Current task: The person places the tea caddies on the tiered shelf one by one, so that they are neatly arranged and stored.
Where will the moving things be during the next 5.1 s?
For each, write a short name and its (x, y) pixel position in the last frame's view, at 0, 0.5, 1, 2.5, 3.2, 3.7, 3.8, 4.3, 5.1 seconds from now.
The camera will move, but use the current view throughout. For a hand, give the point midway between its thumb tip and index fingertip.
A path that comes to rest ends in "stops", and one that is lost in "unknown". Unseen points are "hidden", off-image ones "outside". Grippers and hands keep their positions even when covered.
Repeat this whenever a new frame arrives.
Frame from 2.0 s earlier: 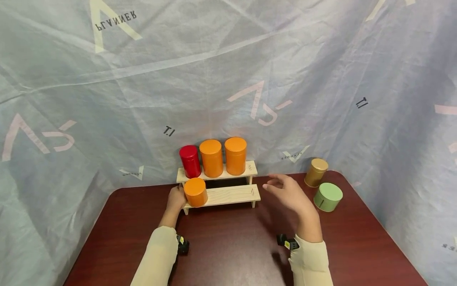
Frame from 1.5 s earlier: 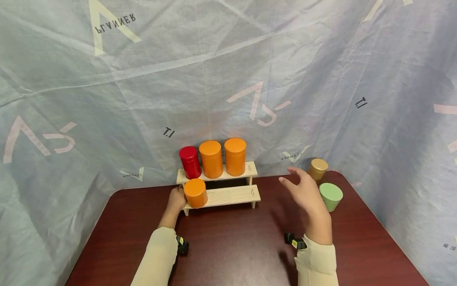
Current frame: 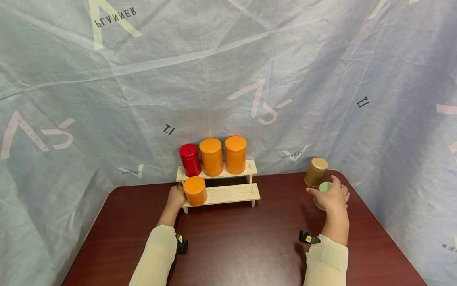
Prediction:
short green tea caddy: (326, 195) (326, 195) (326, 194) (290, 184) (285, 181) (274, 185) (273, 185) (270, 183) (262, 182)
right hand: (324, 182) (334, 185) (336, 186) (298, 174) (291, 172) (279, 176) (278, 177) (275, 178) (267, 180)

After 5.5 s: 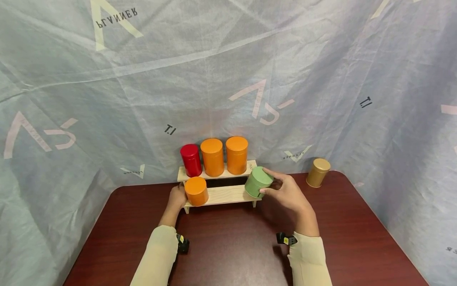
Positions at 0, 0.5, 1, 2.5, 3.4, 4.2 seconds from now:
short green tea caddy: (258, 182) (253, 183) (244, 184) (222, 186) (218, 189) (217, 189)
right hand: (263, 180) (257, 180) (248, 182) (228, 189) (222, 190) (222, 190)

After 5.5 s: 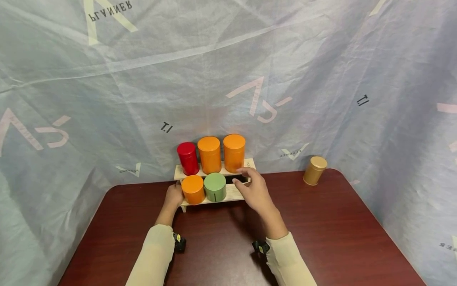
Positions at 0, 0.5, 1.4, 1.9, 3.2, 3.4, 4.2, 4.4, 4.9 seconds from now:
gold tea caddy: (315, 171) (315, 171) (315, 171) hidden (314, 173) (314, 173) (304, 171) stops
right hand: (238, 176) (255, 167) (281, 164) (303, 160) (318, 167) (319, 168) (311, 165) stops

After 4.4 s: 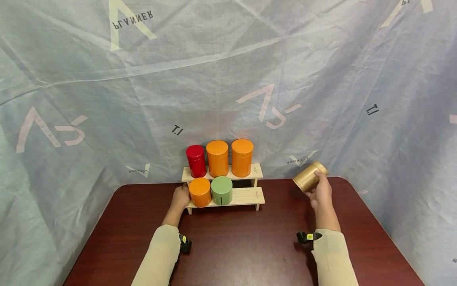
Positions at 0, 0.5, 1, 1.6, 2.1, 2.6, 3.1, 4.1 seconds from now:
gold tea caddy: (310, 177) (308, 175) (306, 176) (298, 175) (288, 175) (284, 175) (279, 176) (269, 180)
right hand: (318, 171) (316, 170) (315, 171) (306, 170) (295, 169) (290, 169) (285, 170) (276, 173)

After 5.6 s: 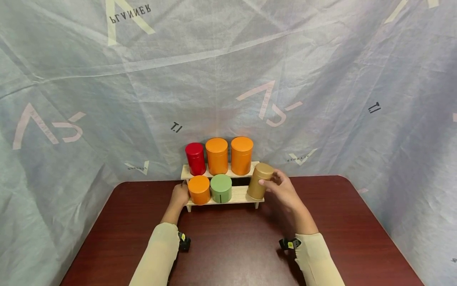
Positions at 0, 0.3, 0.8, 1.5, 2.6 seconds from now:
gold tea caddy: (260, 181) (256, 182) (252, 182) (246, 183) (244, 184)
right hand: (265, 176) (261, 177) (257, 178) (250, 180) (246, 181)

